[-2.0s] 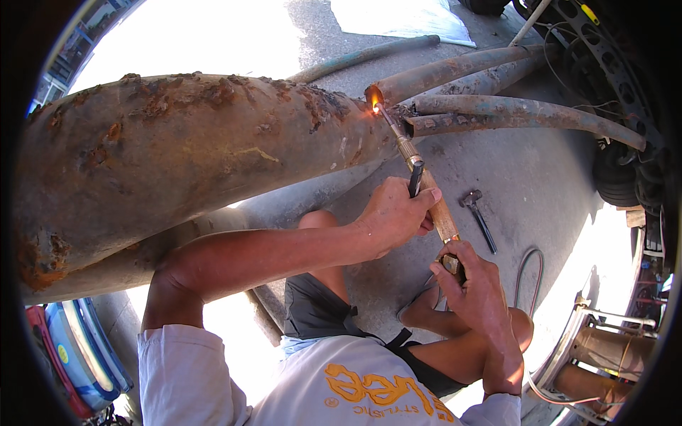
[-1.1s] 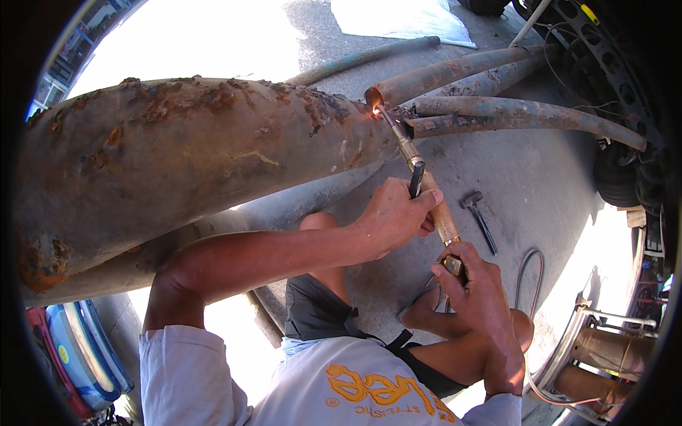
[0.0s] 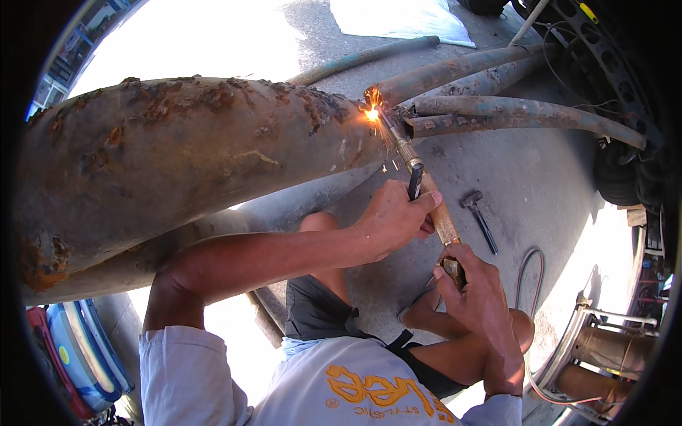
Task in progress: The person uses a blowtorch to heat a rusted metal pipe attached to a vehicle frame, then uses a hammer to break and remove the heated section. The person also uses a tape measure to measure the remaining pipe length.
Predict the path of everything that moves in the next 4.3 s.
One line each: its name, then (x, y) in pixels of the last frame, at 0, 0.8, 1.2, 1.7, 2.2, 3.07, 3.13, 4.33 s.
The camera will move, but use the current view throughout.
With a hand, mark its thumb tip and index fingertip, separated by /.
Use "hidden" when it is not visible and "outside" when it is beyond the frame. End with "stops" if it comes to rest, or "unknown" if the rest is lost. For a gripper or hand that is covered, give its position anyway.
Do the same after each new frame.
black lighter: (416, 182) (416, 178) (415, 178) (414, 180) (415, 180) (412, 181) (411, 181) (371, 267)
left hand: (439, 194)/(435, 210) (439, 191)/(434, 207) (440, 191)/(436, 207) (441, 193)/(435, 207) (439, 193)/(435, 209) (439, 193)/(433, 207) (439, 192)/(434, 206) (371, 267)/(375, 251)
right hand: (439, 274)/(446, 257) (442, 273)/(446, 252) (441, 274)/(447, 252) (439, 270)/(450, 254) (439, 270)/(449, 254) (437, 267)/(448, 249) (437, 266)/(448, 247) (429, 265)/(438, 249)

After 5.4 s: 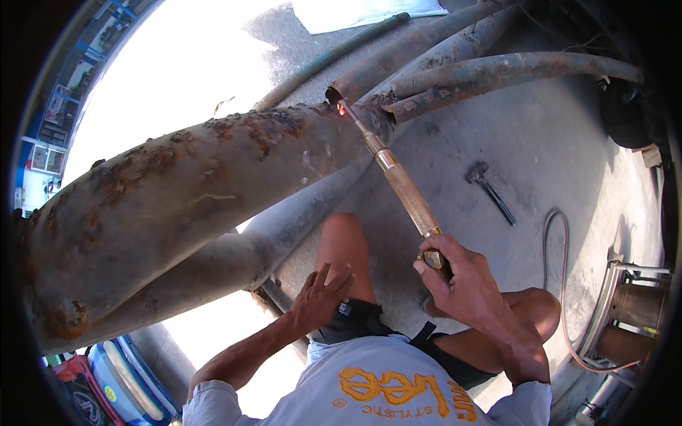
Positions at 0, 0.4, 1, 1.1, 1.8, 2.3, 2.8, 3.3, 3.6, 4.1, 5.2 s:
black lighter: (344, 308) (368, 189) (384, 161) (387, 160) (386, 160) (385, 160) (386, 159) (386, 159) (385, 159) stops
left hand: (343, 297)/(346, 283) (391, 201)/(372, 208) (411, 177)/(389, 196) (411, 178)/(388, 196) (405, 180)/(382, 200) (407, 181)/(387, 196) (408, 180)/(387, 197) (404, 181)/(384, 198) (405, 181)/(386, 196) (400, 181)/(383, 196) (399, 179)/(383, 195)

